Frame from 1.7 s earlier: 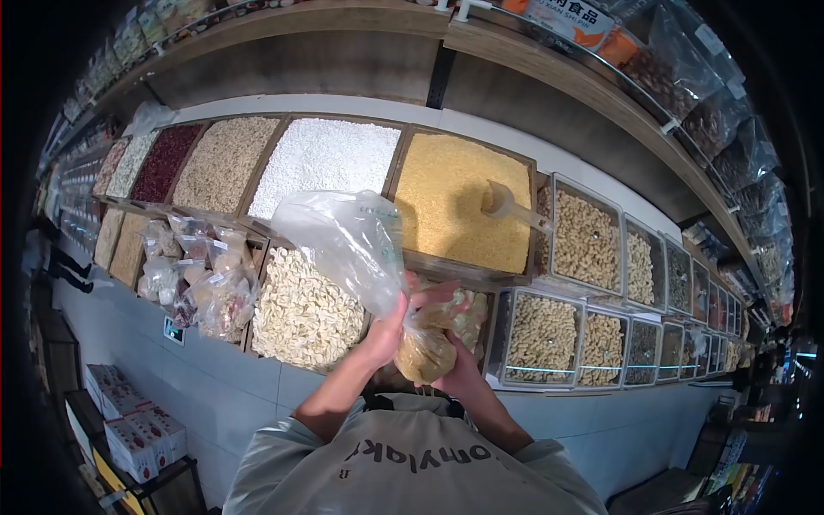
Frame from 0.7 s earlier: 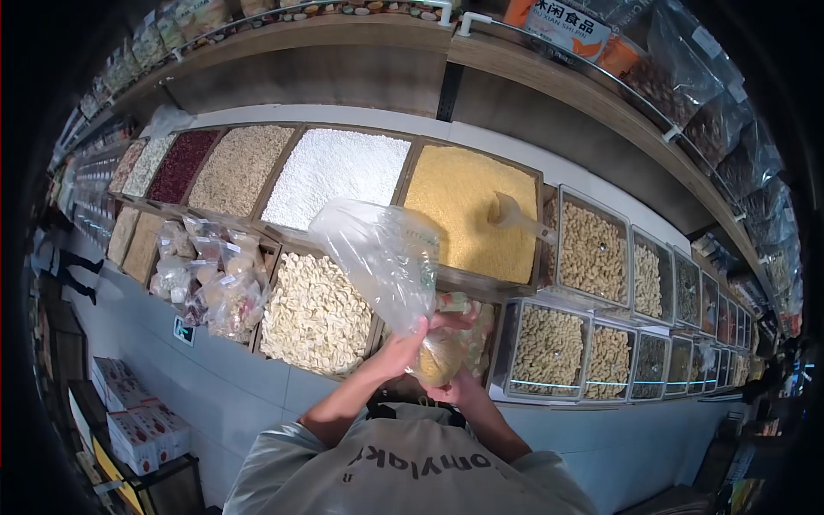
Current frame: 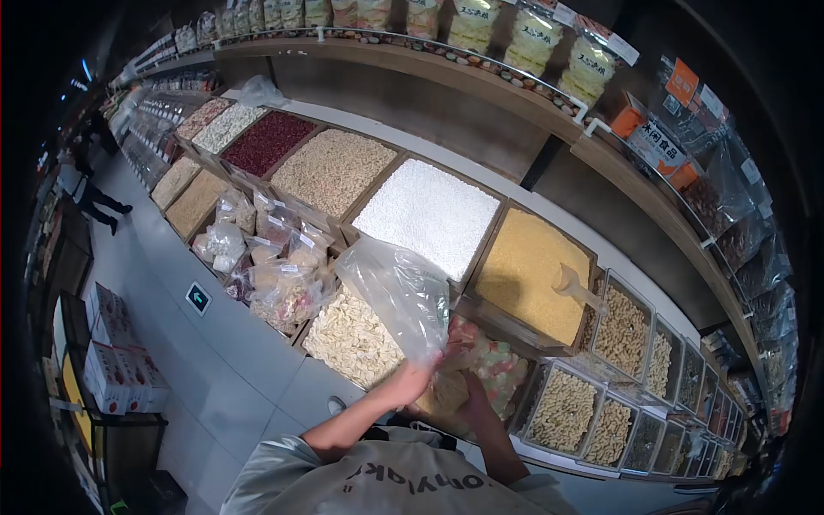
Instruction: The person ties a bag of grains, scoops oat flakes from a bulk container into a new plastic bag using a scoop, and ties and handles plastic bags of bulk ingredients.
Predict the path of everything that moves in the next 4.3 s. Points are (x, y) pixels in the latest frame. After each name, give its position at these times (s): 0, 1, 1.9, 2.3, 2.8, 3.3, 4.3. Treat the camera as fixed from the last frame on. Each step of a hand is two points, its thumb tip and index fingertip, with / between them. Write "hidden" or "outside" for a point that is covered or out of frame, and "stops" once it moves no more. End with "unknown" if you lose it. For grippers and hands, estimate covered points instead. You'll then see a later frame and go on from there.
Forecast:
plastic bag of yellow grain: (443, 388) (225, 390) (187, 394) (170, 342) (178, 272) (179, 252) (197, 221)
left hand: (433, 347)/(455, 349) (182, 364)/(200, 355) (189, 372)/(198, 377) (164, 319)/(169, 332) (169, 259)/(183, 264) (164, 241)/(177, 234) (189, 218)/(187, 213)
right hand: (450, 379)/(449, 363) (221, 387)/(219, 371) (165, 381)/(142, 364) (158, 316)/(166, 317) (154, 261)/(161, 264) (175, 221)/(176, 221) (186, 217)/(189, 216)

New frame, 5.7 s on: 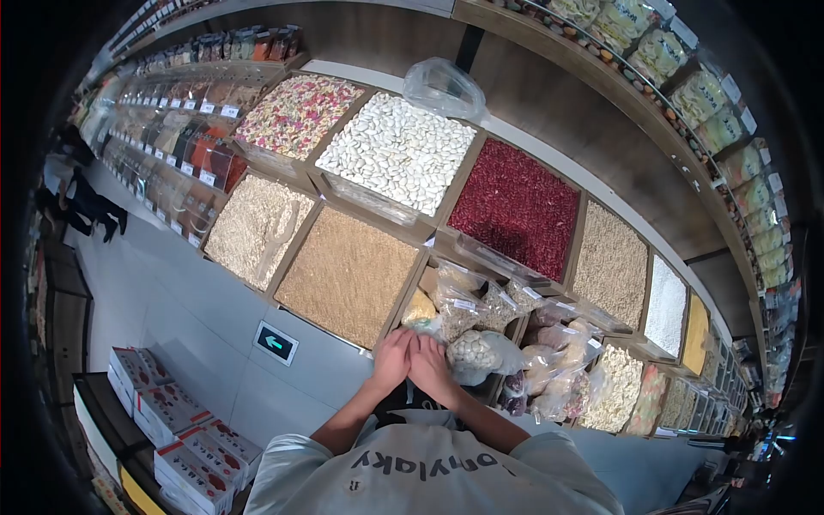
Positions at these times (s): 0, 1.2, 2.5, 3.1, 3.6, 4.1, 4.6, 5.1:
clear plastic bag: (444, 90) (444, 90) (444, 90) (444, 90) (443, 90) (377, 50) (216, 168) (196, 187)
left hand: (409, 347)/(412, 334) (419, 353)/(413, 341) (360, 351)/(363, 330) (313, 279)/(312, 270) (294, 274)/(293, 270) (254, 242)/(252, 241) (182, 188)/(185, 161) (164, 181)/(169, 177)
right hand: (412, 357)/(414, 339) (422, 389)/(419, 373) (378, 340)/(379, 331) (380, 257)/(381, 251) (452, 104)/(466, 101) (359, 74)/(379, 53) (201, 201)/(204, 193) (255, 219)/(263, 223)

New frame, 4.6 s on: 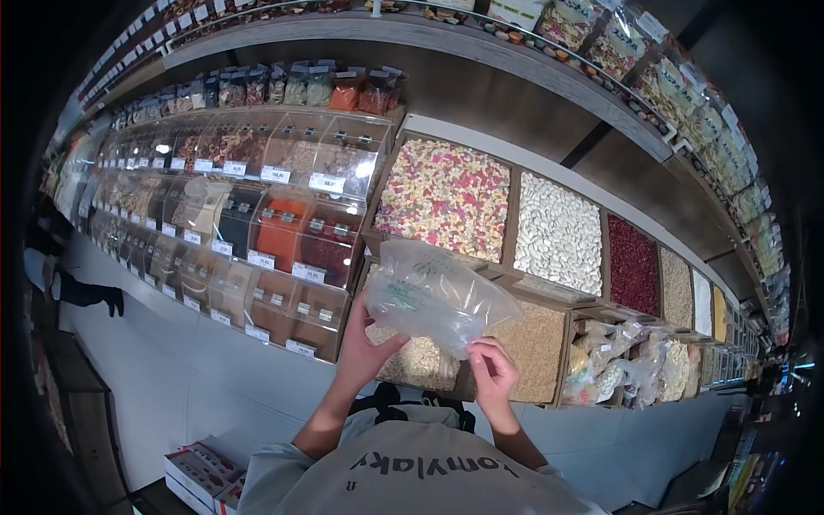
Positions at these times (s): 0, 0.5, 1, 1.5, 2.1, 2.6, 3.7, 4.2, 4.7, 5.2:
clear plastic bag: (435, 296) (365, 311) (328, 298) (319, 308) (325, 310) (329, 309) hidden (335, 309) stops
translucent plastic scoop: (450, 322) (450, 322) (448, 320) (439, 319) (431, 337) (443, 314) (433, 326) (429, 329) (438, 335) (437, 335)
left hand: (403, 335)/(376, 291) (325, 319)/(328, 309) (295, 321)/(301, 312) (287, 332)/(292, 327) (292, 334)/(295, 327) (297, 329)/(301, 323) unknown
right hand: (477, 354)/(476, 344) (461, 333)/(465, 334) (438, 356)/(453, 352) (456, 365)/(457, 351) (454, 371)/(451, 358) (456, 350)/(459, 337) (457, 348)/(452, 354) (457, 359)/(446, 367) (464, 368)/(451, 373) (463, 368)/(452, 374)

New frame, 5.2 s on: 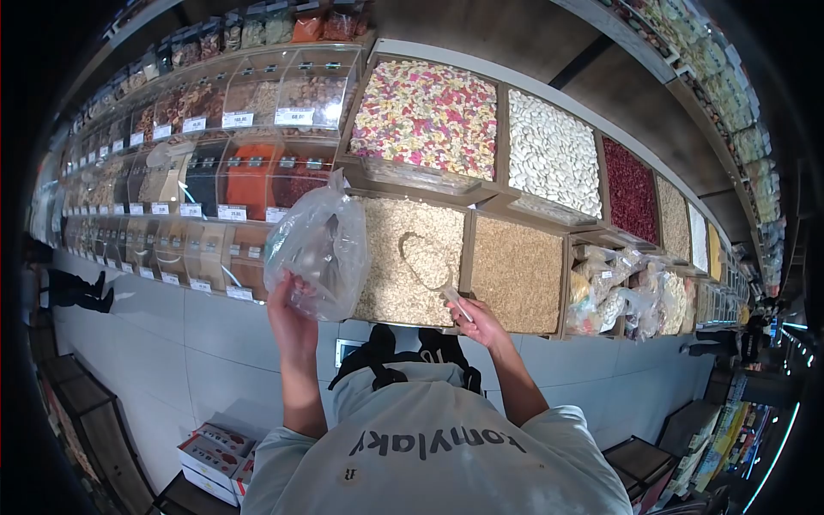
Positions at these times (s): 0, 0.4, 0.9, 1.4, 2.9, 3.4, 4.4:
clear plastic bag: (318, 251) (328, 255) (369, 260) (391, 260) (395, 250) (414, 253) (395, 244)
translucent plastic scoop: (430, 265) (439, 263) (445, 276) (428, 285) (430, 278) (427, 260) (466, 248)
left hand: (287, 275)/(291, 271) (296, 275)/(300, 271) (335, 271)/(344, 270) (350, 271)/(361, 268) (352, 265)/(366, 260) (383, 252)/(394, 256) (383, 242)/(381, 222)
right hand: (463, 300)/(451, 307) (473, 303)/(459, 309) (491, 320)/(473, 327) (482, 328)/(463, 331) (493, 329)/(478, 327) (463, 303)/(455, 298) (488, 296)/(484, 288)

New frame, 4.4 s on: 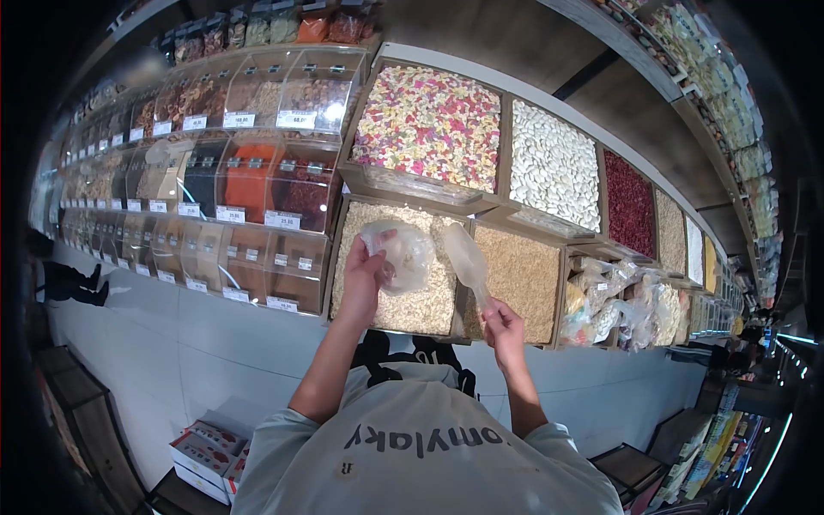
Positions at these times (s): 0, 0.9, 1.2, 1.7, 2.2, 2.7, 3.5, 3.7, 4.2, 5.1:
clear plastic bag: (395, 256) (377, 262) (378, 272) (391, 274) (388, 266) (395, 288) (386, 285) (382, 288) (375, 286) (366, 280)
translucent plastic scoop: (465, 260) (473, 273) (460, 277) (459, 306) (425, 281) (416, 264) (448, 274) (446, 281) (403, 293) (443, 261)
left hand: (383, 254)/(382, 233) (353, 264)/(324, 231) (345, 266)/(340, 255) (369, 243)/(372, 257) (375, 235)/(390, 244) (366, 259)/(380, 263) (362, 258)/(376, 261) (353, 269)/(361, 273) (346, 270)/(354, 266) (333, 264)/(337, 260)
right hand: (485, 309)/(482, 300) (485, 296)/(491, 295) (482, 301)/(487, 300) (488, 320)/(486, 328) (447, 309)/(442, 314) (431, 298)/(429, 304) (466, 322)/(460, 321) (476, 329)/(471, 327) (444, 323)/(441, 325) (480, 304)/(483, 297)

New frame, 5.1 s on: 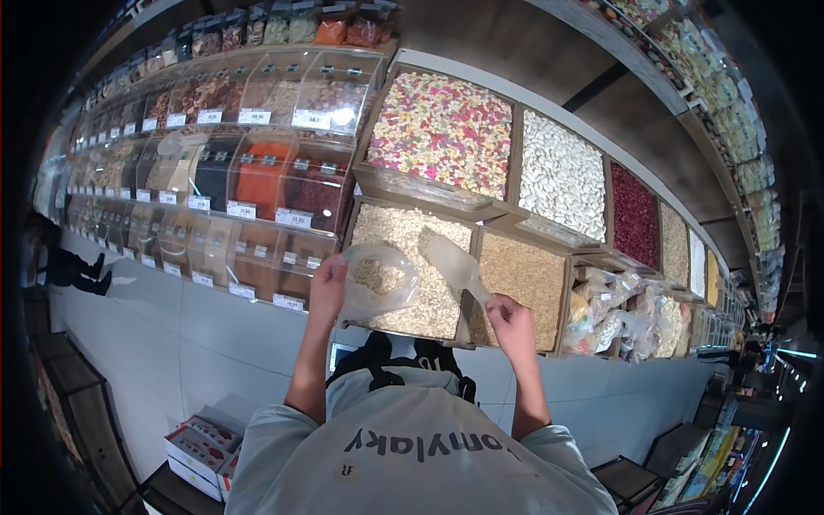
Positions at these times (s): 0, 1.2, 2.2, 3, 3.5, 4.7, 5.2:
clear plastic bag: (376, 281) (379, 281) (379, 285) (380, 285) (401, 288) (433, 308) (442, 301)
translucent plastic scoop: (453, 264) (460, 274) (409, 291) (451, 268) (460, 276) (460, 276) hidden
left hand: (344, 263)/(348, 259) (349, 265)/(350, 263) (349, 268)/(352, 269) (352, 267)/(357, 269) (383, 277)/(394, 275) (341, 294)/(347, 274) (359, 285)/(358, 285)
right hand: (489, 307)/(491, 301) (481, 320)/(475, 321) (439, 332)/(442, 315) (480, 302)/(476, 302) (427, 292)/(444, 271) (517, 304)/(520, 293) (516, 294)/(517, 295)

